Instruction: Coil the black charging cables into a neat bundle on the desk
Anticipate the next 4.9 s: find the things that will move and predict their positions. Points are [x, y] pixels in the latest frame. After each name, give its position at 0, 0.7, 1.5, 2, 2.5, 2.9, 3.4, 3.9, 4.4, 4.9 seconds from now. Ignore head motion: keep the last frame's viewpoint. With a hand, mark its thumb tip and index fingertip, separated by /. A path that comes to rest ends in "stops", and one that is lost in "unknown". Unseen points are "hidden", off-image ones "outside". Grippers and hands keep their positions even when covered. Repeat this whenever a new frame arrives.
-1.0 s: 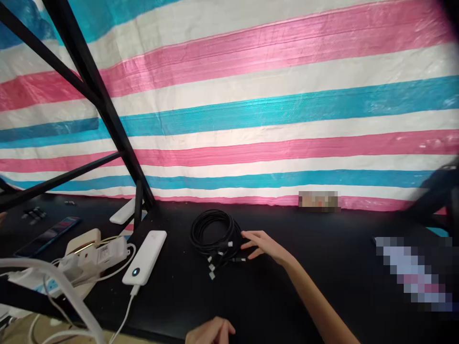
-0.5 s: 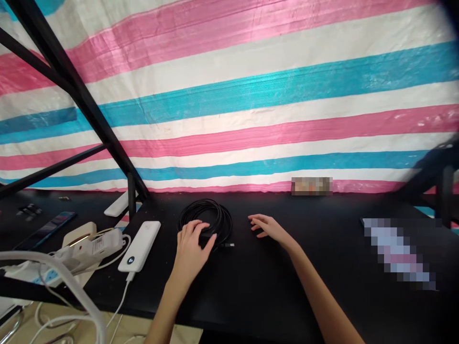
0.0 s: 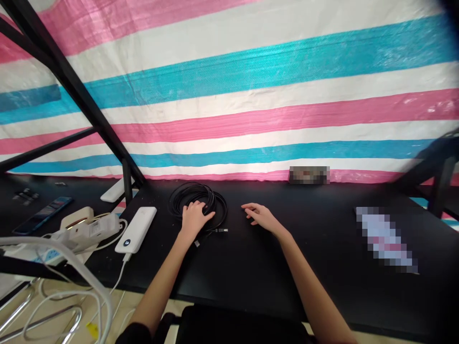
black coiled cable: hidden hidden hidden [196, 192] [193, 200] [190, 195] [199, 186] [190, 191] [190, 195] [214, 180]
left hand: [213, 211]/[206, 208] [226, 222]/[219, 207] [216, 206]/[208, 199] [201, 194]/[203, 197] [182, 194]/[178, 191] [175, 193]/[170, 190] [183, 177]/[181, 171] [173, 189]/[175, 187] [174, 194]/[174, 191] [203, 177]/[206, 175]

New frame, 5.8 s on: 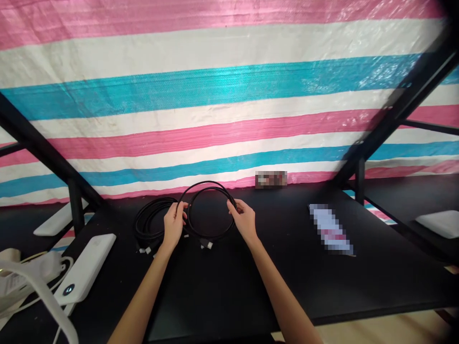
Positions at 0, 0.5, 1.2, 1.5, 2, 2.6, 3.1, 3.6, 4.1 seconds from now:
black coiled cable: [208, 208] [198, 197] [206, 193] [204, 196] [207, 201] [203, 210] [219, 215] [216, 220] [215, 227]
left hand: [184, 203]/[189, 206] [135, 206]/[146, 210] [111, 210]/[133, 214] [116, 209]/[138, 214] [132, 207]/[152, 216] [160, 204]/[172, 218] [194, 211]/[197, 208] [201, 214]/[191, 200] [200, 211]/[205, 217]
right hand: [229, 203]/[228, 202] [258, 194]/[253, 195] [303, 198]/[293, 199] [286, 193]/[277, 193] [271, 189]/[263, 188] [232, 200]/[221, 200] [227, 209]/[231, 194] [227, 207]/[223, 203] [226, 207]/[231, 193]

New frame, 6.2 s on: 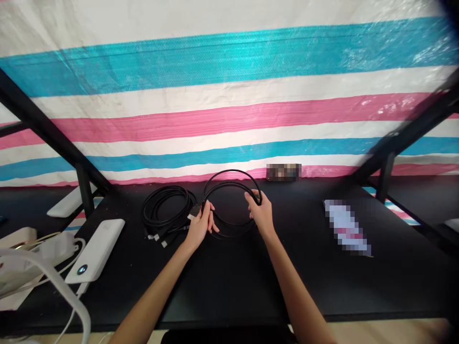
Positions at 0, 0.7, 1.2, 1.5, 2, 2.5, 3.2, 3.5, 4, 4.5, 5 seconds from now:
black coiled cable: [232, 202] [226, 205] [234, 208] [239, 210] [239, 207] [235, 223] [230, 229] [219, 209] [233, 202] [229, 202] [234, 199]
left hand: [209, 202]/[214, 210] [207, 200]/[210, 207] [216, 207]/[216, 208] [224, 219]/[223, 218] [226, 224]/[224, 234] [221, 210]/[222, 209] [218, 207]/[218, 214] [195, 196]/[199, 207] [219, 211]/[217, 209] [213, 202]/[214, 216] [220, 203]/[230, 212]
right hand: [246, 193]/[250, 194] [245, 193]/[246, 207] [246, 193]/[249, 186] [254, 192]/[254, 189] [257, 191]/[261, 195] [245, 199]/[248, 204] [236, 201]/[230, 200] [235, 198]/[234, 204] [252, 201]/[261, 216] [248, 195]/[254, 206] [249, 197]/[247, 193]

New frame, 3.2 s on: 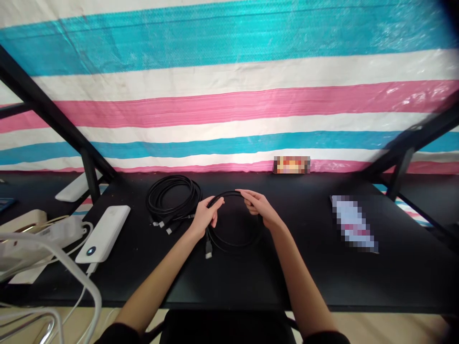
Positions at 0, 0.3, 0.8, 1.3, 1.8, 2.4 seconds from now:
black coiled cable: [235, 220] [225, 199] [239, 193] [235, 193] [239, 191] [241, 185]
left hand: [223, 197]/[223, 204] [200, 186]/[204, 197] [224, 202]/[222, 199] [219, 193]/[219, 206] [225, 194]/[234, 203] [238, 195]/[234, 204]
right hand: [242, 193]/[235, 191] [241, 189]/[240, 195] [259, 193]/[268, 208] [255, 186]/[261, 198] [254, 189]/[253, 185] [259, 190]/[264, 180]

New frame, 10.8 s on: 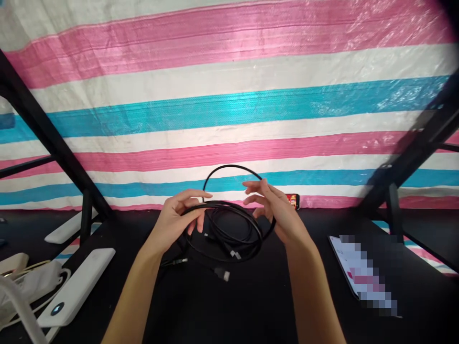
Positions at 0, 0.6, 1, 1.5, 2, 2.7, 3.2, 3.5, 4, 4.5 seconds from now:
black coiled cable: [229, 215] [234, 218] [221, 192] [220, 218] [223, 220] [207, 259] outside hidden hidden [222, 304]
left hand: [205, 205]/[209, 194] [164, 229]/[162, 226] [122, 195]/[122, 197] [138, 189]/[135, 196] [168, 206]/[164, 220] [74, 249]/[97, 285] unknown
right hand: [262, 179]/[245, 185] [338, 177]/[314, 179] [414, 195]/[385, 187] [317, 191]/[305, 193] [278, 211]/[262, 207] [261, 236]/[255, 232] [289, 328]/[274, 292] unknown

